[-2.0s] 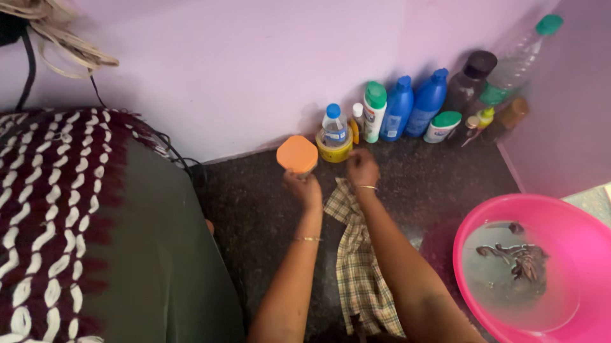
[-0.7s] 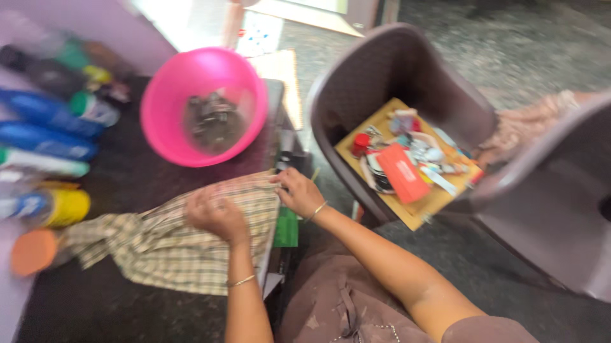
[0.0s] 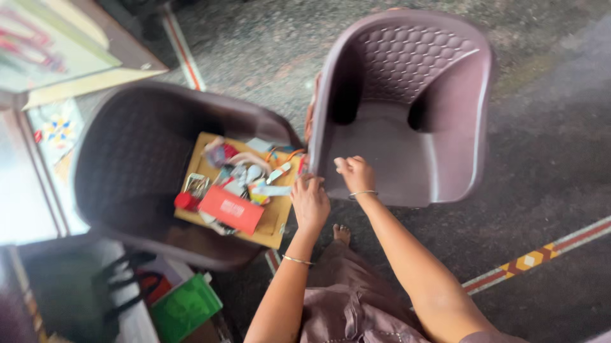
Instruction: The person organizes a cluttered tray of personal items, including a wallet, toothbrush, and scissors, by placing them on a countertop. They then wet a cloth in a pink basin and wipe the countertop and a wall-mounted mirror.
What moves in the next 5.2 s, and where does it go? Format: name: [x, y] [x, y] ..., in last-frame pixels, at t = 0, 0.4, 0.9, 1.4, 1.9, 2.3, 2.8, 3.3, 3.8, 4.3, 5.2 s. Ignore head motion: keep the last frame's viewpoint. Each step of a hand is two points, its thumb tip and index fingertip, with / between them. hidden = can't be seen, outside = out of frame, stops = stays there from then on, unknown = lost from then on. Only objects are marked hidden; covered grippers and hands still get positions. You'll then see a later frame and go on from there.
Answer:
coral red wallet: [231, 210] [231, 210] [231, 210] [246, 208] [201, 240] [184, 284] outside outside stops
pale pink tray: [239, 186] [239, 186] [239, 186] [239, 186] [239, 186] [239, 186] [239, 186] [239, 186] [239, 186] [266, 167] [277, 175]
white Evenshade carton: hidden hidden hidden hidden hidden hidden hidden hidden [275, 189] [275, 189] [291, 193]
small white light bulb: hidden hidden [287, 168] [287, 168] [287, 168] [287, 168] [287, 168] [287, 168] [287, 168] [287, 168] [298, 154]
left hand: [321, 191]/[320, 180] [333, 187]/[331, 180] [254, 229]/[243, 235] [267, 213]/[261, 210] [227, 238]/[218, 237] [204, 285]/[203, 274] outside [228, 223]/[222, 220] [254, 206]/[240, 194] [249, 192]/[234, 192] [255, 199]/[253, 211]
right hand: [337, 160]/[345, 170] [344, 163]/[343, 161] [277, 201]/[279, 198] [283, 214]/[285, 205] [272, 206]/[268, 198] [230, 269]/[216, 244] outside [292, 169]/[286, 164] [278, 172]/[274, 165] [314, 133]/[318, 134] [315, 137]/[317, 135]

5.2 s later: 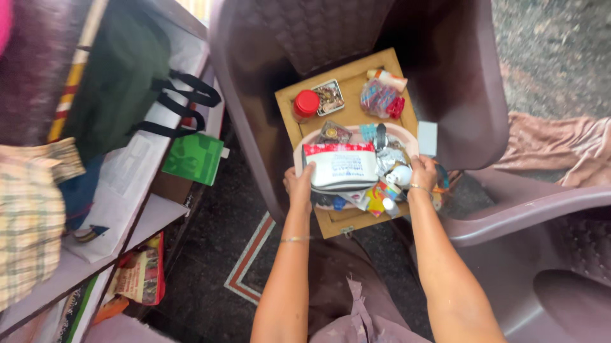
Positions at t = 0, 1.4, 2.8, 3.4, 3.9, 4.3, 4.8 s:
pale pink tray: [356, 167] [28, 236] [46, 231] stops
red floral and white zip pouch: [341, 166] outside outside outside outside outside outside
white Evenshade carton: [353, 197] [33, 256] outside outside outside stops
rainbow-coloured small box: [381, 197] [36, 236] [60, 221] stops
small square clear box lid: [334, 132] outside outside stops
small white light bulb: [401, 175] [8, 197] [46, 174] stops
crumpled silver-pink foil packet: [389, 158] [3, 188] outside stops
teal hair clip: [368, 132] outside outside stops
left hand: [312, 163]/[298, 168] outside outside outside outside outside outside
right hand: [413, 156]/[416, 156] [29, 148]/[64, 142] outside outside outside outside [5, 234]/[3, 229]

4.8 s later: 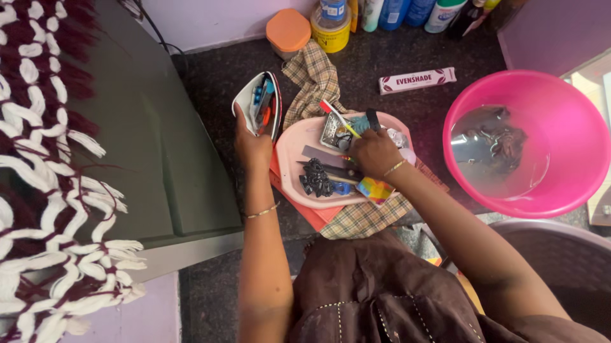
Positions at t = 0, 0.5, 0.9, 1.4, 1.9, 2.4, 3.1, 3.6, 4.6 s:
red floral and white zip pouch: [259, 106] [251, 106] [277, 132] [268, 124] [263, 118] [270, 115] [272, 112] [275, 114] [277, 111]
yellow and red toothbrush: [345, 122] [334, 117] [341, 109] [350, 100] stops
green henna cone: [351, 160] [331, 131] [272, 122] [272, 116] [266, 106] [273, 117] [276, 102] [278, 104] [279, 99]
rainbow-coloured small box: [375, 189] [375, 189] [375, 189] [375, 189] [375, 189] [375, 189] [371, 169] [348, 121] [352, 115]
left hand: [269, 123]/[234, 103] [256, 125]/[226, 101] [273, 147]/[260, 109] [246, 137]/[245, 114] [266, 128]/[251, 117] [279, 144]/[272, 128] [278, 138]/[270, 124] stops
right hand: [358, 159]/[359, 154] [350, 135]/[349, 128] [285, 121]/[281, 113] [301, 97]/[303, 97] [305, 136]/[299, 125] [289, 116]/[274, 110] [370, 173]/[353, 144] [358, 134]/[354, 115] [362, 184]/[363, 179]

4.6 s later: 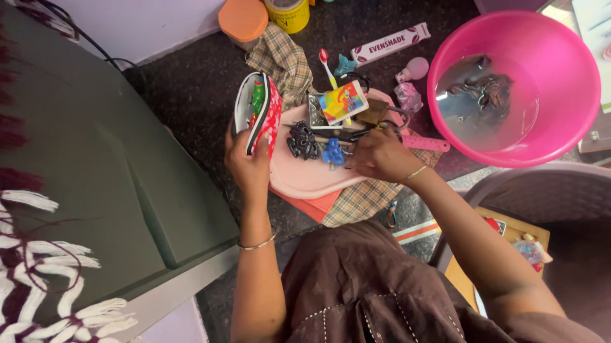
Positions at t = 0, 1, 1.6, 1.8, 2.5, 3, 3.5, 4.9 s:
red floral and white zip pouch: [258, 112] [251, 111] [251, 143] [261, 144] [236, 155] [246, 165] [247, 122] [177, 38]
green henna cone: [257, 99] hidden [263, 142] [280, 139] [257, 134] hidden hidden hidden
left hand: [266, 137]/[256, 129] [221, 168]/[212, 137] [234, 158]/[267, 127] [248, 157]/[271, 130] [230, 157]/[252, 135] [258, 153]/[266, 135] [269, 125]/[268, 109] [183, 63]/[182, 64]
right hand: [359, 170]/[359, 165] [294, 131]/[299, 97] [340, 163]/[336, 150] [332, 146]/[326, 127] [285, 179]/[281, 154] [302, 134]/[300, 126] [287, 61]/[286, 52] outside

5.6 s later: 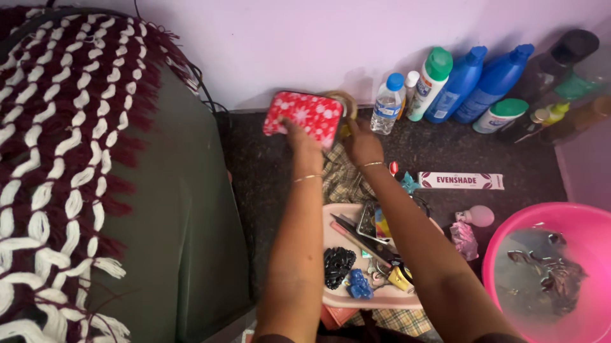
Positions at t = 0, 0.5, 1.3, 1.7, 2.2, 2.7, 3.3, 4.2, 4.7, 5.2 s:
coral red wallet: [336, 315] [336, 315] [311, 277] [291, 260] [329, 107] [341, 92] stops
pale pink tray: [374, 255] [374, 255] [378, 252] [371, 251] [370, 265] [371, 282] stops
red floral and white zip pouch: [305, 118] [339, 102] [331, 121] stops
yellow and red toothbrush: [394, 175] [394, 175] [394, 175] [394, 175] [394, 175] [394, 175] [367, 193] [328, 219] [330, 243] [342, 260]
rainbow-coloured small box: [384, 223] [384, 223] [384, 223] [384, 223] [384, 223] [398, 233] [381, 257] stops
small square clear box lid: [369, 221] [369, 221] [369, 221] [369, 221] [369, 221] [369, 221] [359, 226] [317, 205] [315, 224] [313, 224]
teal hair clip: [409, 183] [409, 183] [409, 183] [409, 183] [409, 183] [409, 183] [409, 183] [381, 203] hidden hidden
black scissors: [382, 250] [382, 250] [382, 250] [400, 256] [390, 266] [385, 287] stops
left hand: [281, 116]/[301, 109] [327, 105]/[334, 107] [293, 237]/[280, 230] [274, 244]/[263, 245] [267, 113]/[265, 121] [303, 114]/[301, 110] [324, 217]/[318, 207] [306, 215]/[303, 209] [308, 240]/[300, 234] [299, 242]/[292, 242]
right hand: [343, 139]/[348, 119] [374, 144]/[383, 130] [320, 331]/[314, 297] [315, 313]/[320, 297] [312, 315]/[317, 293] [416, 230]/[419, 224] [349, 242]/[349, 238] [377, 216]/[380, 201] [314, 245]/[326, 236] [369, 245]/[364, 242]

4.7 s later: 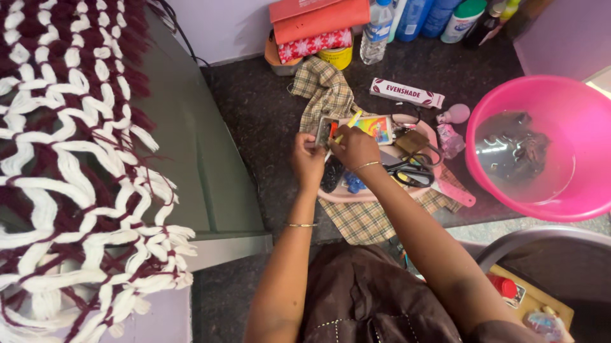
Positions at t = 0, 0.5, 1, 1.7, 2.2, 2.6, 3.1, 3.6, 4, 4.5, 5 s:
yellow and red toothbrush: [344, 131] [357, 143] [397, 133] [397, 133] hidden hidden hidden hidden hidden hidden hidden
small square clear box lid: [326, 131] [325, 125] [415, 170] [490, 286] [504, 299] [539, 299] [515, 284] [504, 277] [502, 274] [489, 281] [473, 288]
small square box of pins: [515, 294] [515, 294] [515, 294] [515, 294] [515, 294] [515, 294] [515, 294] [523, 287] [520, 284] [510, 293] [500, 301]
left hand: [322, 144]/[314, 139] [316, 141]/[310, 140] [403, 180]/[400, 172] [488, 285]/[487, 275] [486, 290]/[486, 289] [486, 278]/[490, 257] [488, 266]/[495, 259] [491, 263]/[494, 261] [487, 259]/[487, 258] [490, 279]/[483, 266] [493, 276]/[486, 264]
right hand: [329, 144]/[338, 136] [378, 135]/[373, 135] [435, 187]/[430, 180] [516, 299]/[519, 298] [500, 311]/[525, 311] [524, 289]/[558, 304] [497, 283]/[536, 291] [498, 279]/[536, 288] [497, 275]/[537, 291] [484, 284]/[520, 298] [562, 311]/[587, 314]

